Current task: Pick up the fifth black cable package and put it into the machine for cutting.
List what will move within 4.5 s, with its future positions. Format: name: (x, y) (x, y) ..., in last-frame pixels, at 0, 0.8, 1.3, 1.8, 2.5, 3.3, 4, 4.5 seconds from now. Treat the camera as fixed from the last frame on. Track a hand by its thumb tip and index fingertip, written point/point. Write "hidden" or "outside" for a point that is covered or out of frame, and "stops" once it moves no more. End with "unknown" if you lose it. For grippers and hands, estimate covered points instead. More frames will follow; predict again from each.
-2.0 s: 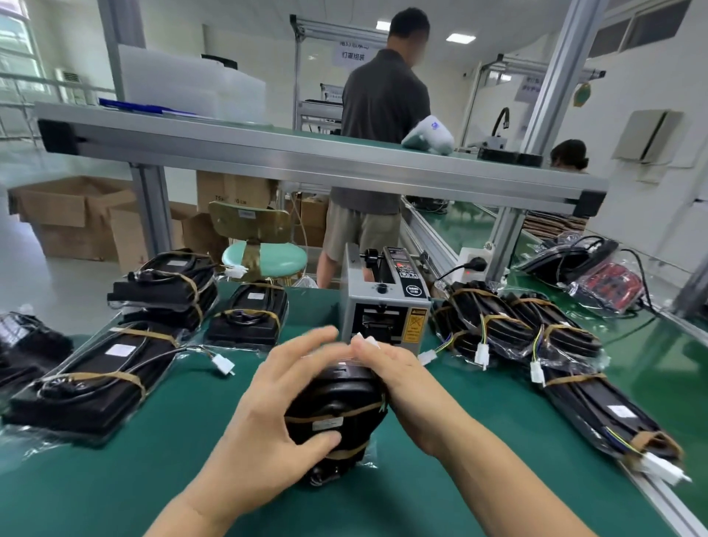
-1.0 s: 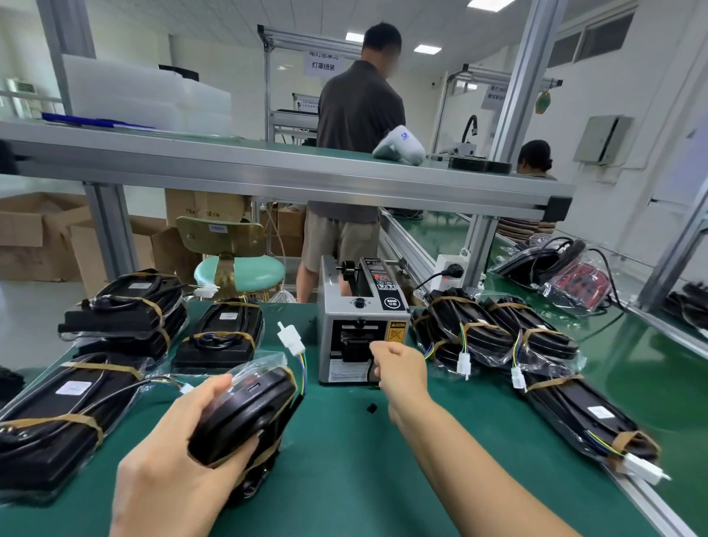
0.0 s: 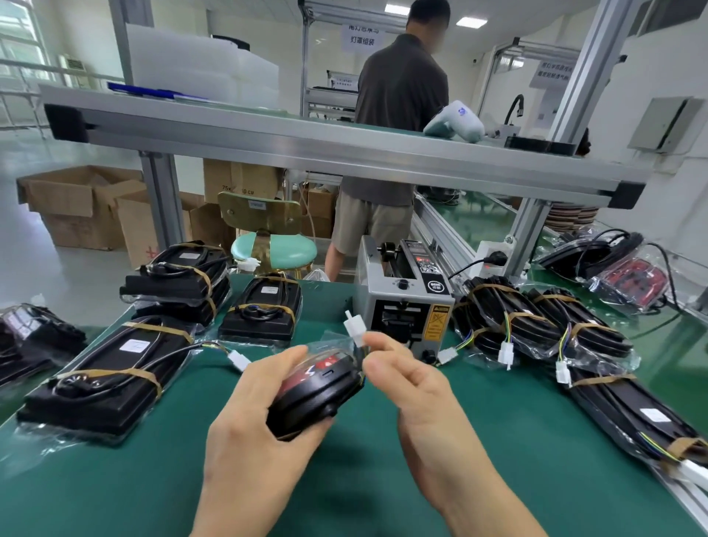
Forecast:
black and red lamp with cable in plastic wrap: (313, 390) (332, 420) (332, 423) (334, 424) (338, 427) (306, 411) (322, 430) (319, 436)
left hand: (337, 423)/(317, 357) (354, 432)/(333, 380) (351, 432)/(331, 382) (351, 436)/(337, 384) (353, 437)/(341, 385) (325, 438)/(293, 370) (316, 413)/(315, 390) (298, 394)/(306, 390)
right hand: (354, 367)/(347, 377) (360, 400)/(353, 410) (358, 403)/(357, 418) (364, 404)/(358, 418) (366, 407)/(373, 397) (360, 418)/(384, 365) (344, 451)/(340, 387) (325, 378)/(335, 391)

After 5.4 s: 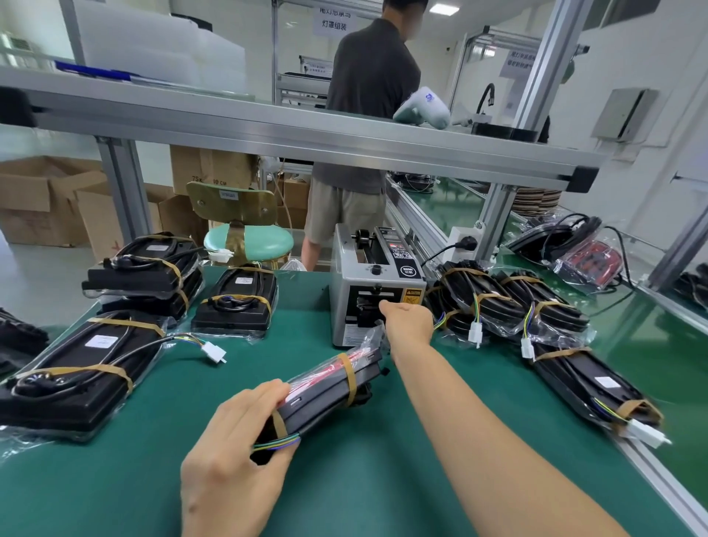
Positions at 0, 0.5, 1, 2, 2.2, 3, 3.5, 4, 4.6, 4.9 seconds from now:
black and red lamp with cable in plastic wrap: (317, 399) (318, 393) (316, 396) (312, 401) (313, 400) (318, 399) (319, 402) (295, 403) (315, 403) (303, 396)
left hand: (287, 436)/(285, 392) (286, 449)/(285, 394) (301, 439)/(294, 393) (298, 435)/(293, 392) (299, 434)/(293, 392) (300, 428)/(294, 389) (286, 442)/(289, 395) (292, 452)/(285, 375) (348, 420)/(356, 353) (328, 411)/(311, 371)
right hand: (383, 300)/(383, 308) (388, 297)/(392, 306) (318, 393)/(316, 415) (309, 400)/(311, 421) (309, 400)/(311, 422) (316, 395)/(337, 359) (331, 379)/(349, 348) (352, 352)/(347, 354) (327, 362)/(327, 365) (390, 314)/(382, 313)

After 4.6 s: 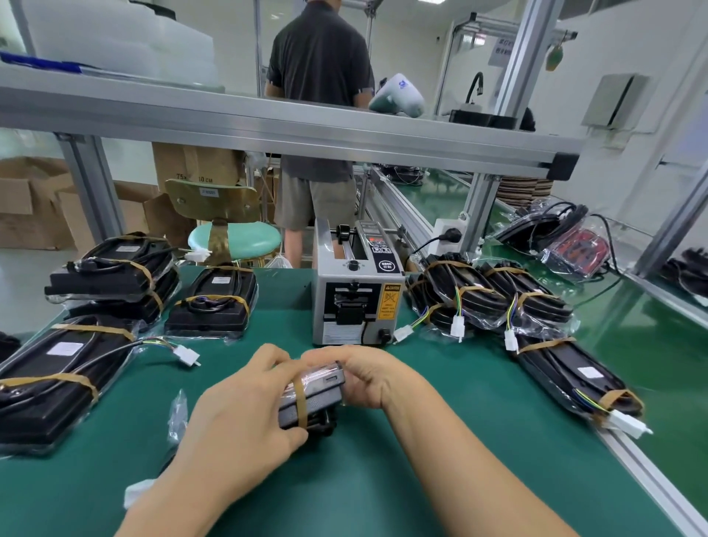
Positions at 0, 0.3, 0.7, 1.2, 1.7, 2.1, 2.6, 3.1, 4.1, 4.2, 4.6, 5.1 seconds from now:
black and red lamp with cable in plastic wrap: (285, 405) (271, 399) (273, 402) (272, 398) (279, 407) (279, 407) (283, 410) (284, 409) (280, 406) (280, 404) (258, 395) (264, 401)
left hand: (317, 422)/(326, 353) (296, 414)/(279, 373) (297, 415)/(282, 377) (289, 437)/(292, 355) (298, 431)/(290, 376) (298, 430)/(290, 376) (296, 436)/(299, 384) (292, 440)/(303, 385) (293, 431)/(286, 379) (294, 429)/(288, 377) (271, 431)/(275, 353) (253, 466)/(239, 359)
right hand: (301, 362)/(301, 365) (368, 310)/(359, 309) (358, 294)/(361, 301) (336, 333)/(336, 346) (312, 370)/(314, 392) (308, 374)/(309, 397) (315, 375)/(314, 393) (316, 373)/(315, 394) (305, 381)/(313, 360) (303, 388)/(316, 359) (301, 390)/(310, 344) (300, 421)/(292, 345)

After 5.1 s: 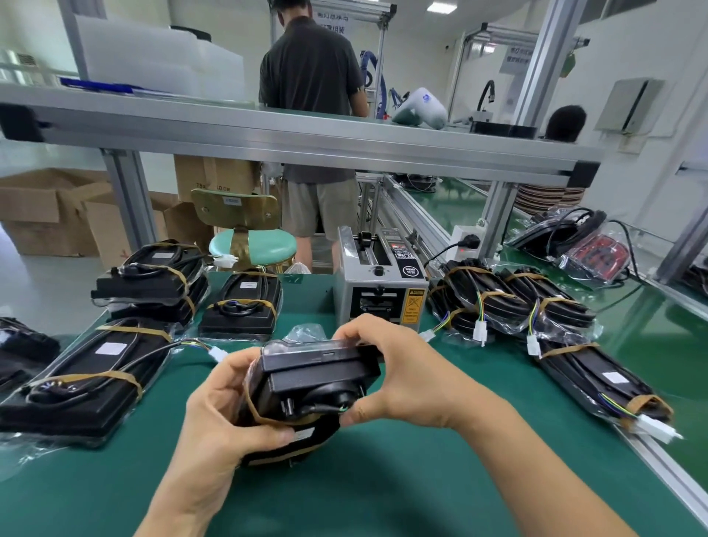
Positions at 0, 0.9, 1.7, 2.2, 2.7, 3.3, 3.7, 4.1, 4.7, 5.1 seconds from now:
black and red lamp with cable in plastic wrap: (306, 399) (284, 393) (295, 370) (293, 370) (293, 371) (295, 371) (293, 371) (283, 369) (270, 371) (331, 371)
left hand: (298, 459)/(284, 359) (309, 436)/(310, 379) (320, 408)/(307, 353) (317, 399)/(301, 344) (316, 399)/(299, 349) (317, 400)/(300, 348) (316, 397)/(297, 348) (311, 397)/(283, 343) (254, 388)/(237, 342) (273, 408)/(252, 341)
right hand: (339, 419)/(331, 346) (391, 316)/(383, 314) (371, 294)/(369, 304) (322, 354)/(317, 362) (315, 354)/(310, 362) (315, 354)/(312, 367) (321, 352)/(332, 333) (287, 371)/(317, 317) (319, 413)/(326, 326) (359, 401)/(349, 343)

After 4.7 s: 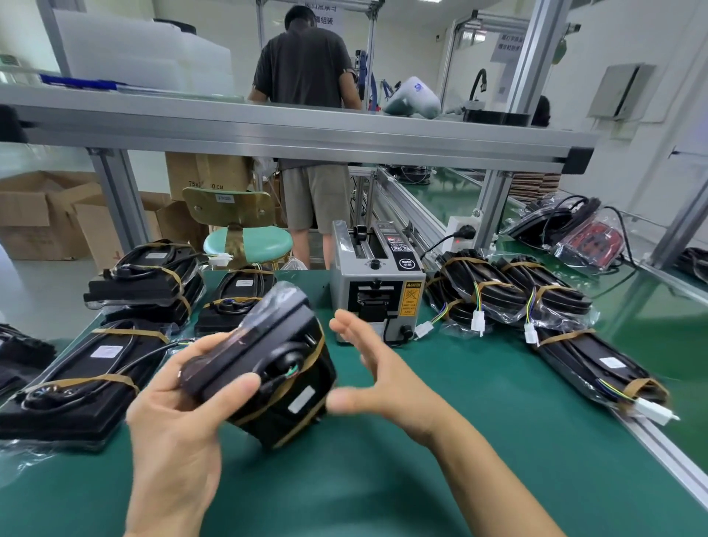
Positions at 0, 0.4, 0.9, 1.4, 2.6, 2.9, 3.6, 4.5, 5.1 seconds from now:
black and red lamp with cable in plastic wrap: (269, 368) (330, 365) (301, 387) (295, 383) (290, 395) stops
left hand: (253, 385)/(234, 340) (273, 405)/(250, 339) (294, 430)/(271, 373) (293, 425)/(270, 376) (308, 421)/(282, 379) (308, 426)/(282, 381) (307, 428)/(283, 380) (307, 428)/(280, 379) (300, 425)/(282, 382)
right hand: (320, 408)/(324, 321) (359, 394)/(348, 337) (346, 386)/(314, 338) (379, 294)/(381, 300) (281, 402)/(277, 411) (283, 401)/(281, 410) (281, 401)/(278, 413) stops

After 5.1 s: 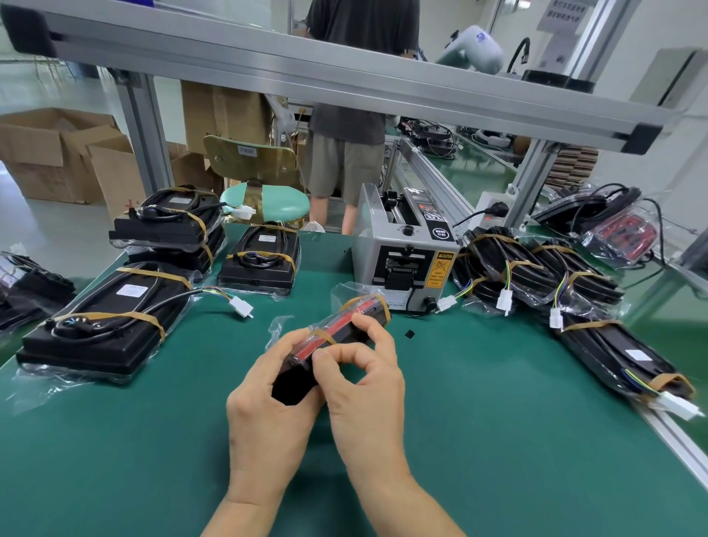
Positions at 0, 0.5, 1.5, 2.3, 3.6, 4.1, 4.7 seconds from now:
black and red lamp with cable in plastic wrap: (323, 350) (324, 351) (316, 352) (342, 340) (351, 342) (358, 342) (359, 344)
left hand: (328, 380)/(316, 336) (332, 385)/(318, 337) (324, 387)/(302, 334) (341, 383)/(342, 330) (349, 328)/(344, 336) (350, 306)/(346, 312) (342, 294)/(340, 307)
right hand: (312, 355)/(308, 369) (316, 351)/(329, 330) (331, 337)/(323, 323) (408, 287)/(400, 296) (393, 314)/(386, 314) (389, 317)/(386, 332) (370, 325)/(367, 337)

